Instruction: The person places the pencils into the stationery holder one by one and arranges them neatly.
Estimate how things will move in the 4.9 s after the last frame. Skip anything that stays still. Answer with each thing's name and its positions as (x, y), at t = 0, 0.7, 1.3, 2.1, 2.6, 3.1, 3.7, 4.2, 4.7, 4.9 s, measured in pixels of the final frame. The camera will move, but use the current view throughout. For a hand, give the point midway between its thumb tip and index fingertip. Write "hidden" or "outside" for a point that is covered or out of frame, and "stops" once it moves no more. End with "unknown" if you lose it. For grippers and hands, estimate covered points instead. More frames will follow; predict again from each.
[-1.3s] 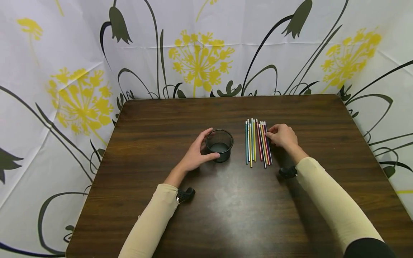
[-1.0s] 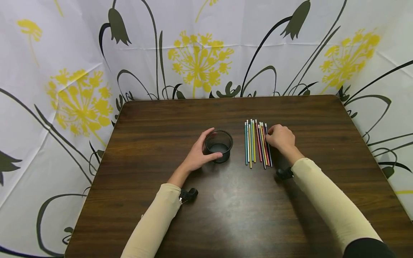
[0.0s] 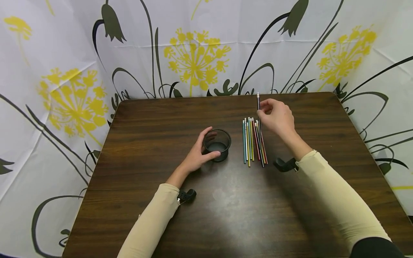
dark blue patterned pencil: (260, 125) (223, 131) (219, 138) (218, 132) stops
red pencil: (265, 143) (265, 143) (265, 143) (265, 143) (265, 143) (265, 143) (265, 143) (267, 145) (261, 124) (250, 117)
right hand: (251, 109) (216, 124) (212, 134) (210, 126) (211, 123) (249, 123) (254, 134) (257, 133) (251, 111) (242, 106)

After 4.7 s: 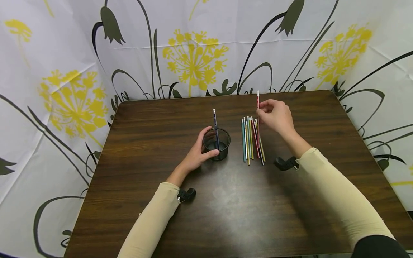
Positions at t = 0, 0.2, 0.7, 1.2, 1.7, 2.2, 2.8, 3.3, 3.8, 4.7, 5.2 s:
red pencil: (259, 123) (248, 115) (228, 123) (222, 132) (221, 132) stops
yellow pencil: (261, 141) (261, 141) (261, 141) (261, 141) (261, 141) (261, 141) (261, 141) (261, 141) (261, 141) (264, 139) (253, 118)
right hand: (249, 110) (240, 105) (221, 117) (215, 128) (213, 129) (212, 126) (212, 125) (239, 118) (252, 131) (254, 128) (243, 106)

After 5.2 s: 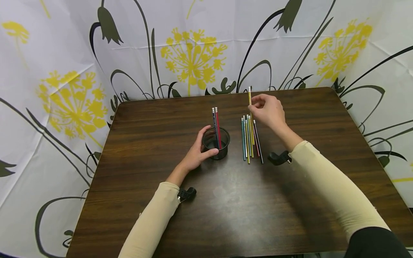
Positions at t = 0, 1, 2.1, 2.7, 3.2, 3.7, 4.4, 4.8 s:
yellow pencil: (252, 117) (218, 130) (215, 130) stops
right hand: (242, 105) (209, 126) (206, 128) (206, 126) (206, 126) (225, 116) (250, 131) (251, 132)

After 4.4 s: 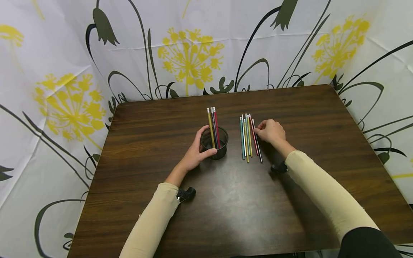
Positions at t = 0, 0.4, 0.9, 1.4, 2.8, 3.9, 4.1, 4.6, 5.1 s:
dark blue pencil: (257, 141) (260, 143) (262, 140) (247, 116) (211, 134) (210, 130) stops
right hand: (248, 130) (249, 131) (251, 126) (239, 102) (202, 128) (201, 124) (202, 124) (230, 112) (244, 125)

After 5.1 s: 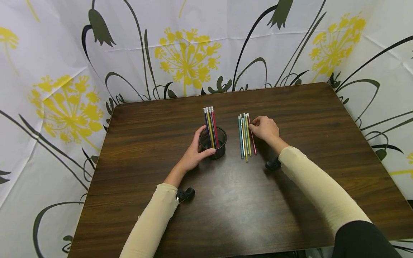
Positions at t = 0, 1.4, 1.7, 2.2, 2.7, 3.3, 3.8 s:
red pencil: (252, 134) (234, 111) (221, 118) (218, 129) (218, 131) (217, 128) (216, 126)
right hand: (243, 124) (227, 102) (214, 112) (211, 124) (211, 128) (209, 124) (209, 123)

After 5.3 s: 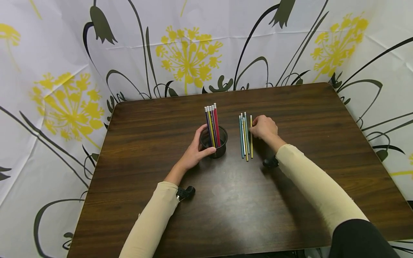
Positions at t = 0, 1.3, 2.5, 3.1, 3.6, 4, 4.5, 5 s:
yellow pencil: (252, 137) (220, 114) (209, 133) (208, 129) stops
right hand: (243, 128) (213, 107) (201, 130) (200, 127) (199, 125) (200, 124) (232, 116) (239, 124)

